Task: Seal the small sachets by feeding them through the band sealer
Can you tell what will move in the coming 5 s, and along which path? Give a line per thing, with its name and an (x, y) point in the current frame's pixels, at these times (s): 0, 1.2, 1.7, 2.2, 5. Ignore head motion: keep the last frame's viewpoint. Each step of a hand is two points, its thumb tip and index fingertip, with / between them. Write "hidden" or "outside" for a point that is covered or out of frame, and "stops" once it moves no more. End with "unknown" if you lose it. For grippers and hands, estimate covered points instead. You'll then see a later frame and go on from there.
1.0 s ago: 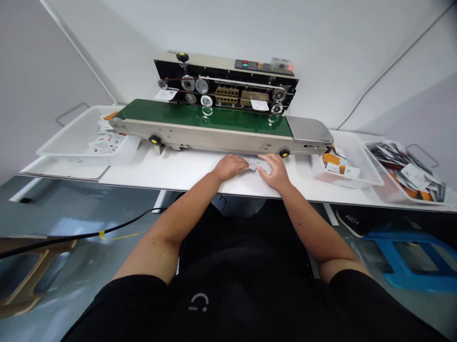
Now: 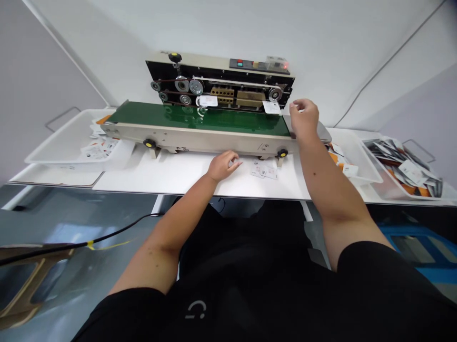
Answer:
white sachet: (264, 170) (294, 136) (277, 108) (273, 108) (273, 108)
white sachet: hidden (249, 177) (244, 175) (246, 166) (214, 81)
left hand: (240, 162)/(237, 160) (249, 184)/(253, 171) (246, 180)/(249, 174) (245, 173)/(246, 165) (247, 174)/(246, 168)
right hand: (291, 107)/(288, 109) (296, 129)/(297, 128) (285, 108)/(289, 104) (286, 107)/(291, 107) unknown

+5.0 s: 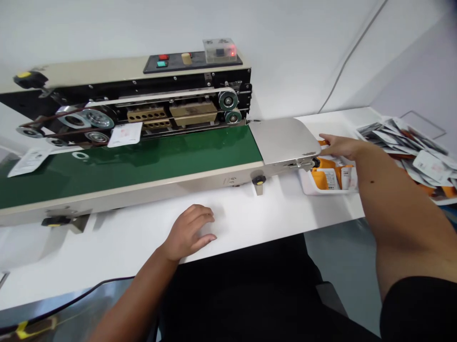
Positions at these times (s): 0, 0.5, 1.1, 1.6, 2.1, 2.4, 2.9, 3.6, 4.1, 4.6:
bunch of white and orange sachets: hidden hidden (329, 141) (342, 121) (374, 111) (414, 110) (210, 229) (213, 227) (220, 222) (220, 223)
white sachet: hidden hidden hidden hidden hidden hidden hidden hidden (253, 162) (258, 139)
left hand: (216, 235)/(215, 222) (216, 234)/(215, 225) (215, 232)/(213, 226) (216, 228)/(213, 227) (218, 227)/(212, 230) (219, 227)/(216, 229) (206, 232)/(210, 219) (205, 228)/(212, 220) (201, 220)/(204, 208) (201, 219)/(204, 208)

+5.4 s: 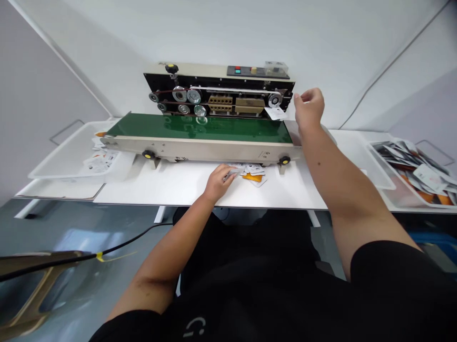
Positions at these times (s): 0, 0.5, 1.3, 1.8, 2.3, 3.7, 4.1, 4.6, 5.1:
white sachet: hidden (237, 172) (288, 118) (283, 111) (275, 113) stops
white sachet: hidden hidden hidden hidden (240, 176) (270, 114) stops
white sachet: hidden hidden hidden hidden hidden (241, 177) (240, 173) (293, 117) (275, 111)
left hand: (235, 174)/(236, 172) (237, 178)/(233, 171) (234, 174)/(235, 169) (241, 184)/(239, 166) (235, 180)/(241, 173) (240, 183)/(243, 172) stops
right hand: (296, 95)/(299, 98) (244, 177)/(241, 176) (297, 119)/(299, 120) (291, 110)/(293, 112) (294, 113)/(294, 116) (289, 124)/(287, 120) (241, 179)/(242, 178) (302, 108)/(298, 115) (292, 91)/(293, 98)

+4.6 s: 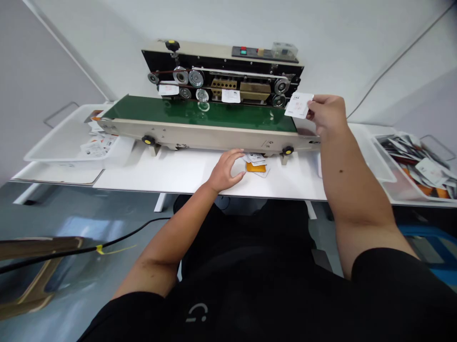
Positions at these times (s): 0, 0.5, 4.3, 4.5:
white sachet: (298, 105) (280, 98) hidden hidden
right hand: (308, 95)/(304, 103) (299, 75)/(300, 84) (252, 180)/(247, 171) (251, 179)/(247, 169)

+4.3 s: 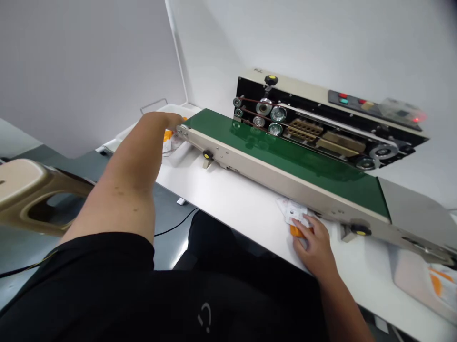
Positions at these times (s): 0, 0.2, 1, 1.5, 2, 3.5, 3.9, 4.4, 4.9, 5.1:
white sachet: hidden hidden hidden (311, 239) (324, 251) (343, 163) stops
white sachet: hidden hidden hidden (312, 232) (312, 232) (306, 228) (301, 228) (297, 226) (348, 227) (436, 190)
right hand: (296, 236)/(292, 222) (296, 235)/(294, 221) (326, 246)/(322, 227) (416, 176)/(408, 181) (420, 180)/(402, 176) (415, 171)/(408, 166) (303, 248)/(306, 225) (301, 234)/(297, 225) (368, 237)/(359, 227) (437, 195)/(435, 191)

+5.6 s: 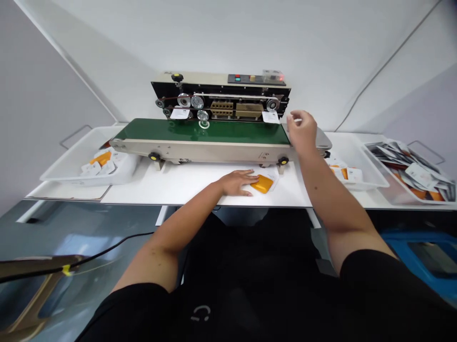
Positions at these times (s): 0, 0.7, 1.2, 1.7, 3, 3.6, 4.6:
orange sachet: (262, 183) (257, 177) (289, 118) (182, 116) stops
white sachet: hidden hidden (269, 181) (269, 181) hidden (285, 116) (238, 113)
left hand: (252, 196)/(260, 180) (250, 178)/(247, 174) (249, 180)/(247, 175) (249, 180)/(247, 175) (249, 180)/(245, 179) (249, 181)/(244, 183) (248, 179)/(242, 182)
right hand: (286, 118)/(285, 118) (262, 173)/(263, 172) (298, 115)/(303, 111) (283, 139)/(282, 134) unknown

